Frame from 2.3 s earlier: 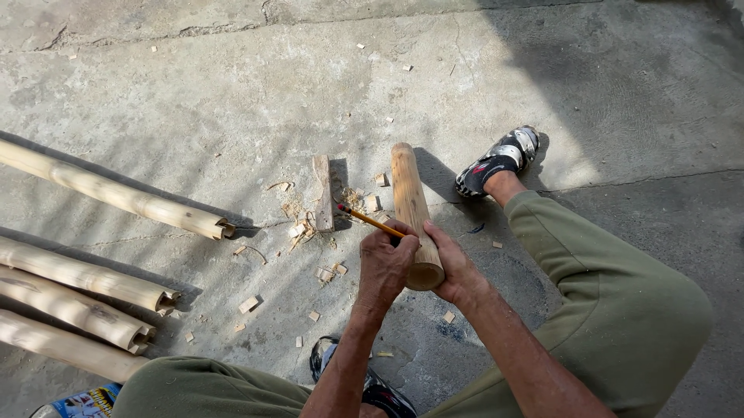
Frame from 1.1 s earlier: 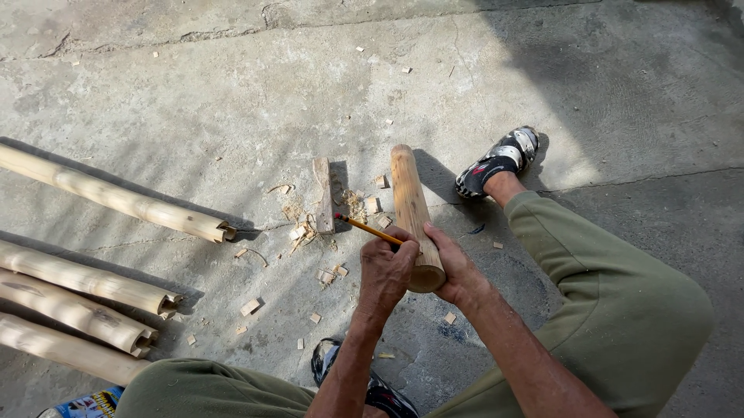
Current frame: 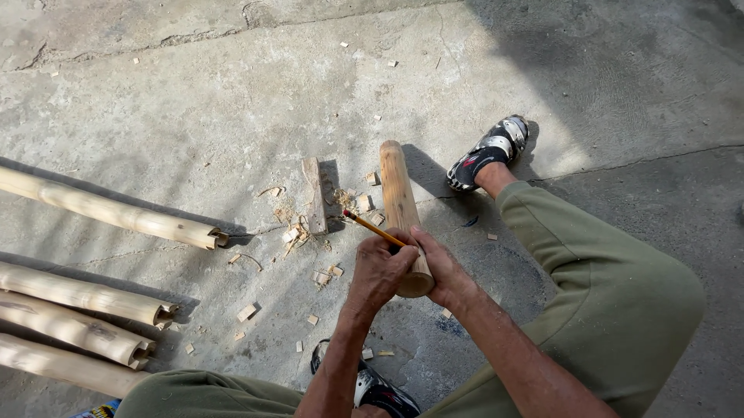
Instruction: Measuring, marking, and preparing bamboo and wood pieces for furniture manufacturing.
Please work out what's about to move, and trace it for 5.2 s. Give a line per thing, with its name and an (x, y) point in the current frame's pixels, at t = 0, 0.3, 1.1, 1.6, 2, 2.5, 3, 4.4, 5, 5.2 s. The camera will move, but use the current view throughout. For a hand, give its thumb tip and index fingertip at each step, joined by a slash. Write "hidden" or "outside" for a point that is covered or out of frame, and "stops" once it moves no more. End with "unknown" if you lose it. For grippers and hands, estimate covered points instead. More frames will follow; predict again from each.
short speckled bamboo tube: (401, 214) (400, 214) (400, 216) (400, 216) (401, 217) (402, 217) (391, 227) (394, 224) stops
yellow pencil: (375, 229) (376, 230) (339, 259) (345, 253) (346, 250) (348, 260) (387, 304) (369, 295) (343, 310) (337, 308)
left hand: (411, 250)/(415, 250) (410, 250)/(415, 251) (384, 253)/(387, 251) (387, 254)/(392, 254) (389, 252)/(392, 251) (391, 271)/(396, 270) (413, 285)/(385, 281) (390, 276)/(396, 278) (365, 280)/(366, 265) (368, 278)/(369, 266)
right hand: (417, 229)/(390, 236) (417, 230)/(390, 237) (419, 229)/(398, 239) (420, 230)/(401, 239) (421, 230)/(401, 238) (423, 232)/(403, 244) (407, 253)/(406, 252) (409, 240)/(394, 252) (412, 233)/(393, 245) (410, 232)/(393, 244)

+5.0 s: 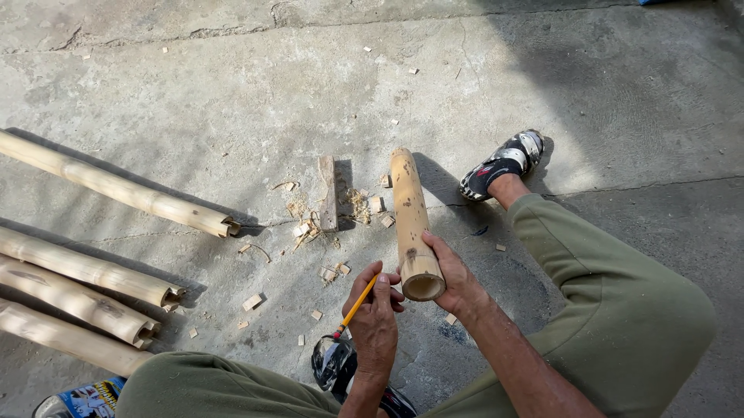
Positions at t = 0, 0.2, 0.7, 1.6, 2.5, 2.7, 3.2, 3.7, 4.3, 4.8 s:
yellow pencil: (356, 305) (350, 302) (346, 300) (373, 241) (372, 245) (372, 242) (384, 243) (389, 242) (349, 267) (352, 265)
left hand: (380, 277)/(382, 263) (383, 275)/(384, 264) (383, 276)/(387, 266) (412, 251)/(414, 253) (413, 260)/(417, 264) (411, 257)/(417, 260) (419, 255)/(422, 259) (420, 260)/(422, 262) (396, 262)/(400, 263) (398, 260)/(403, 261)

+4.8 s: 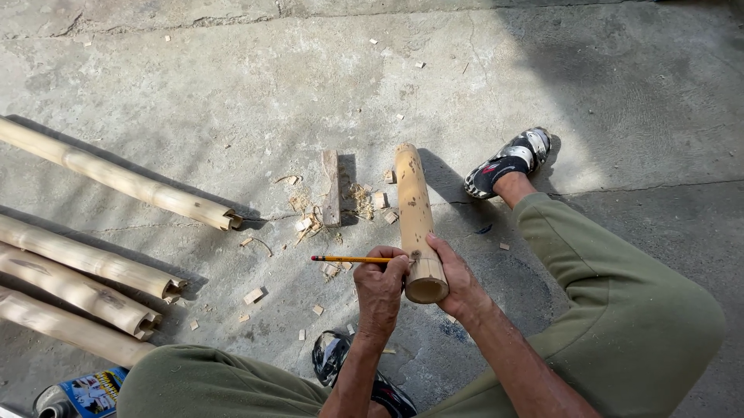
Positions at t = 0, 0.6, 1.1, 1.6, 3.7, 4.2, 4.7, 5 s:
short speckled bamboo tube: (416, 219) (418, 220) (401, 225) (360, 215) (356, 210) stops
yellow pencil: (356, 260) (358, 270) (342, 331) (334, 345) hidden hidden hidden (321, 338)
long metal straightedge: hidden hidden outside outside outside (86, 360) (196, 254) (275, 177)
left hand: (402, 257)/(407, 257) (405, 274)/(410, 275) (380, 332)/(381, 333) (370, 337)/(373, 338) unknown
right hand: (433, 236)/(415, 243) (436, 240)/(421, 246) (384, 264)/(410, 254) (346, 263)/(373, 250) (443, 220)/(472, 206) (418, 209)/(443, 196) (354, 200)/(363, 193) (343, 122)/(329, 134)

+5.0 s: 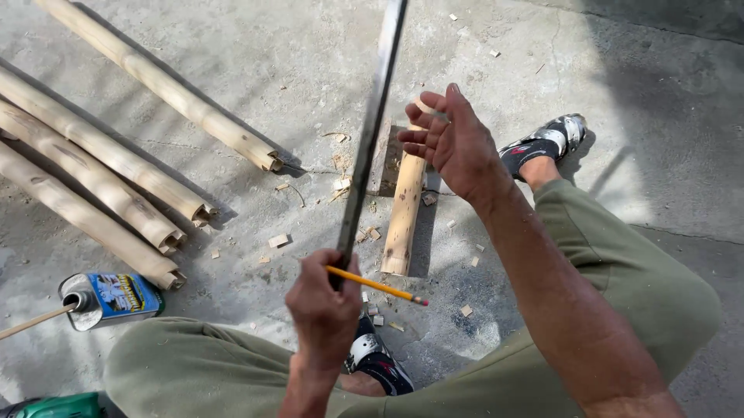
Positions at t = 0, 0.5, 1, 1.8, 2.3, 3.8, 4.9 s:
yellow pencil: (374, 286) (414, 291) (407, 283) (403, 287) (404, 294) (410, 304) (408, 301)
long metal straightedge: (372, 128) (429, 180) (417, 175) (416, 180) (418, 187) stops
left hand: (358, 260)/(338, 259) (405, 275)/(395, 271) (405, 267)/(394, 264) (401, 271)/(393, 275) (403, 284)/(393, 280) (405, 295)/(397, 292) (402, 289)/(395, 290)
right hand: (449, 93)/(422, 100) (427, 186)/(428, 185) (413, 190)/(419, 182) (415, 194)/(427, 184) stops

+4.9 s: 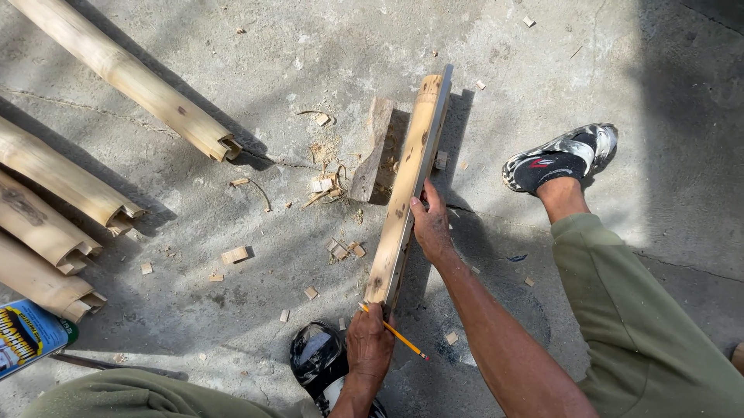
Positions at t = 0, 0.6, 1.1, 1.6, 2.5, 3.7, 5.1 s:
yellow pencil: (395, 332) (374, 149) (424, 75) (406, 109) (371, 331) (409, 100) outside
long metal straightedge: (418, 192) (400, 209) (394, 219) (384, 215) (384, 207) (378, 210) (154, 230)
left hand: (388, 315)/(380, 318) (406, 133)/(392, 143) (434, 66)/(431, 72) (420, 106)/(417, 109) (383, 329)/(376, 329) (419, 100)/(427, 109) outside

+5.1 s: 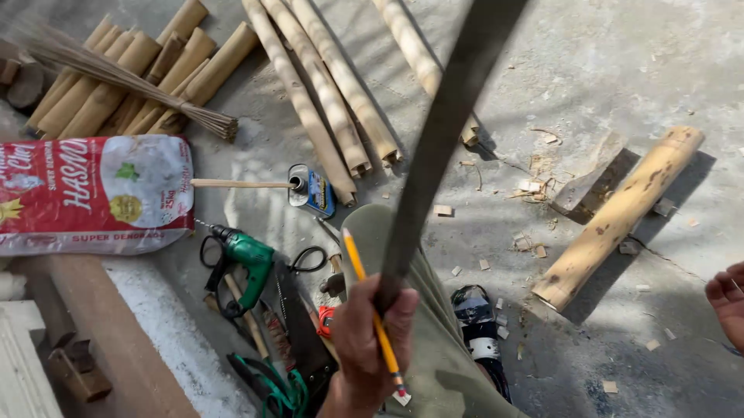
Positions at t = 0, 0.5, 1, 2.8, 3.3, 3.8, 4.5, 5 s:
short speckled bamboo tube: (620, 217) (620, 217) (620, 217) (620, 217) (620, 217) (594, 200) outside outside
yellow pencil: (373, 311) hidden hidden hidden (468, 251) (549, 159) hidden hidden
long metal straightedge: (439, 151) hidden hidden outside hidden hidden hidden hidden

